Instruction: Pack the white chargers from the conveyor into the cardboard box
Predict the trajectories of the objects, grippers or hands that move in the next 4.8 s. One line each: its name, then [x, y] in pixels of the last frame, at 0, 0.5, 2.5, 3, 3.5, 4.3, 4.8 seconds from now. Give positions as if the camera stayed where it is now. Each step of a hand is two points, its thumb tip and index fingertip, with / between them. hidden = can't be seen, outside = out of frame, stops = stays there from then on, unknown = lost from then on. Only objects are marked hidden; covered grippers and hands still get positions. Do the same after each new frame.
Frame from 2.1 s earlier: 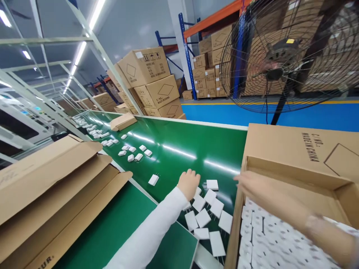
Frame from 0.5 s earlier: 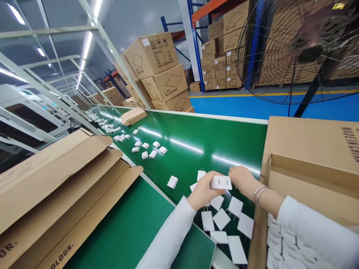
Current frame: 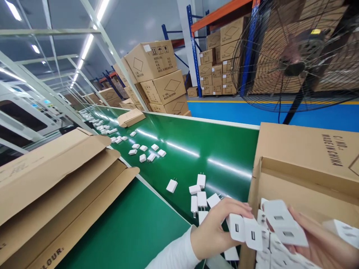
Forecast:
pair of white chargers: [245, 230] [303, 228] hidden hidden hidden hidden hidden
pair of white chargers: [284, 223] [337, 221] hidden hidden hidden hidden hidden
white charger: hidden hidden [209, 188] [218, 180] [261, 201] [265, 190] hidden
white charger: hidden hidden [235, 207] [242, 192] [297, 218] [276, 195] hidden
left hand: [253, 243]/[254, 217] [316, 258]/[297, 205] [205, 192]/[209, 187] [216, 172]/[222, 177] [255, 187]/[271, 196] [272, 194]/[273, 192] [223, 205]/[220, 196]
right hand: [285, 203]/[265, 209] [338, 220]/[320, 207] [234, 208]/[235, 204] [239, 196]/[231, 181] [306, 204]/[273, 196] [272, 194]/[268, 192] [242, 186]/[238, 186]

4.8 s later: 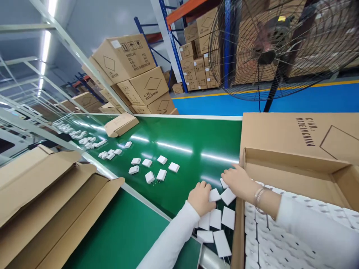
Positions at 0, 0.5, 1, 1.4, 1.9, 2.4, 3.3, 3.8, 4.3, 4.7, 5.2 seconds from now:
pair of white chargers: [214, 195] [190, 212] [180, 199] [202, 220] [215, 253] [263, 171] [209, 197] [300, 177] [325, 194] hidden hidden
pair of white chargers: [225, 187] [223, 199] [225, 211] [238, 226] [248, 252] [350, 192] [335, 183] [330, 180] hidden hidden hidden
pair of white chargers: hidden hidden hidden hidden hidden hidden [180, 189] [180, 189] [180, 189] [193, 190] [186, 186]
pair of white chargers: [168, 164] [168, 164] [168, 164] [168, 164] [168, 164] [168, 164] [168, 164] [168, 164] [168, 164] [168, 164] [209, 178]
left hand: [213, 202]/[210, 194] [181, 213]/[196, 211] [176, 209]/[178, 198] [208, 227]/[205, 207] [217, 265]/[216, 239] [272, 187]/[265, 168] [216, 210]/[212, 196] [303, 188]/[300, 172] [335, 178]/[330, 174] [200, 196]/[199, 193] [181, 187]/[180, 176]
right hand: [230, 181]/[226, 181] [234, 195]/[221, 195] [219, 222]/[214, 206] [228, 237]/[221, 213] [232, 255]/[221, 225] [330, 191]/[328, 182] [249, 208]/[248, 203] [324, 182]/[319, 171] [341, 191]/[336, 200] [257, 176]/[250, 174] [209, 178]/[213, 174]

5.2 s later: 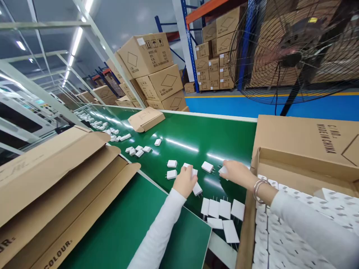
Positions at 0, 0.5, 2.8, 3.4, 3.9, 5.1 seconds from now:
pair of white chargers: [195, 179] [204, 195] hidden hidden hidden hidden
pair of white chargers: [223, 171] [209, 166] hidden hidden hidden hidden
white charger: [172, 174] [172, 174] [172, 174] [199, 184] [216, 208] hidden
white charger: [188, 167] [188, 167] [188, 167] [214, 178] [228, 209] hidden
left hand: [195, 176]/[194, 167] [196, 189]/[206, 189] [267, 159]/[272, 157] [197, 191]/[200, 182] [222, 217]/[222, 197] [217, 233]/[215, 212]
right hand: [221, 173]/[225, 169] [211, 171]/[211, 166] [296, 165]/[291, 170] [217, 185]/[214, 179] [235, 213]/[225, 197] [247, 216]/[230, 203]

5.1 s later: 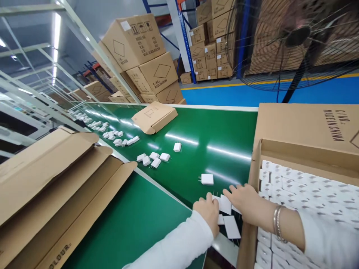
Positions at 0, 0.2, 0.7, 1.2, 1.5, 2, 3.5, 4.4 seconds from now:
pair of white chargers: [217, 203] [213, 197] [191, 171] [209, 173] [212, 176] [213, 182] [314, 191] outside
pair of white chargers: hidden hidden [212, 166] [219, 170] [224, 172] [232, 172] outside outside
left hand: [217, 230]/[214, 208] [214, 216]/[217, 203] [193, 171]/[189, 170] [206, 176]/[212, 169] [205, 178]/[215, 173] [220, 189]/[218, 173] [337, 222]/[308, 176] outside
right hand: [247, 212]/[229, 198] [242, 199]/[225, 192] [226, 179]/[225, 176] [211, 163]/[217, 160] [218, 165]/[222, 163] [222, 164]/[227, 164] outside/[340, 163] outside

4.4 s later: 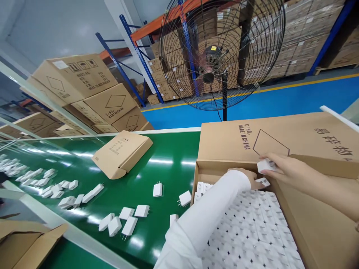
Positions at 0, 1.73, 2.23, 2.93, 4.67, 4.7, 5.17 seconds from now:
pair of white chargers: [262, 182] [241, 187] hidden hidden hidden hidden hidden
pair of white chargers: [267, 166] [256, 184] hidden hidden hidden hidden hidden
pair of white chargers: hidden hidden [185, 222] [181, 247] [173, 264] [181, 250] hidden
pair of white chargers: hidden [175, 199] [177, 203] [182, 210] [207, 207] [211, 198] [228, 181]
left hand: [271, 187]/[260, 179] [229, 176]/[233, 171] [187, 235]/[184, 222] [180, 261]/[178, 237] outside/[177, 237] outside/[183, 225] [219, 183]/[217, 173]
right hand: [264, 168]/[262, 162] [257, 178]/[257, 178] [179, 196]/[172, 197] [181, 202]/[182, 201] [205, 216]/[211, 196] [209, 207]/[215, 188] [226, 181]/[227, 177]

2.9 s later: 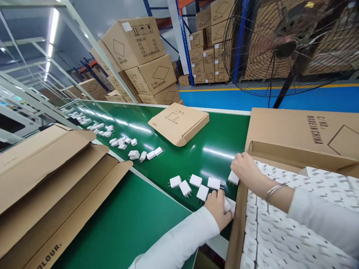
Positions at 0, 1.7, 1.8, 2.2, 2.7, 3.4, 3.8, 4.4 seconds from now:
pair of white chargers: [229, 205] [259, 207] [266, 199] hidden hidden hidden hidden hidden
pair of white chargers: [234, 177] [284, 177] [288, 171] [296, 165] hidden hidden hidden hidden
white charger: hidden hidden hidden hidden hidden [218, 191] [231, 188] [268, 148]
left hand: [229, 215]/[224, 198] [264, 222]/[261, 189] [270, 214]/[265, 182] [283, 164]/[277, 156] unknown
right hand: [231, 171]/[233, 171] [285, 183]/[279, 172] [287, 177]/[283, 167] [294, 164]/[290, 162] [299, 161]/[297, 172] [230, 193]/[222, 186] [240, 190]/[225, 185] [269, 150]/[265, 144]

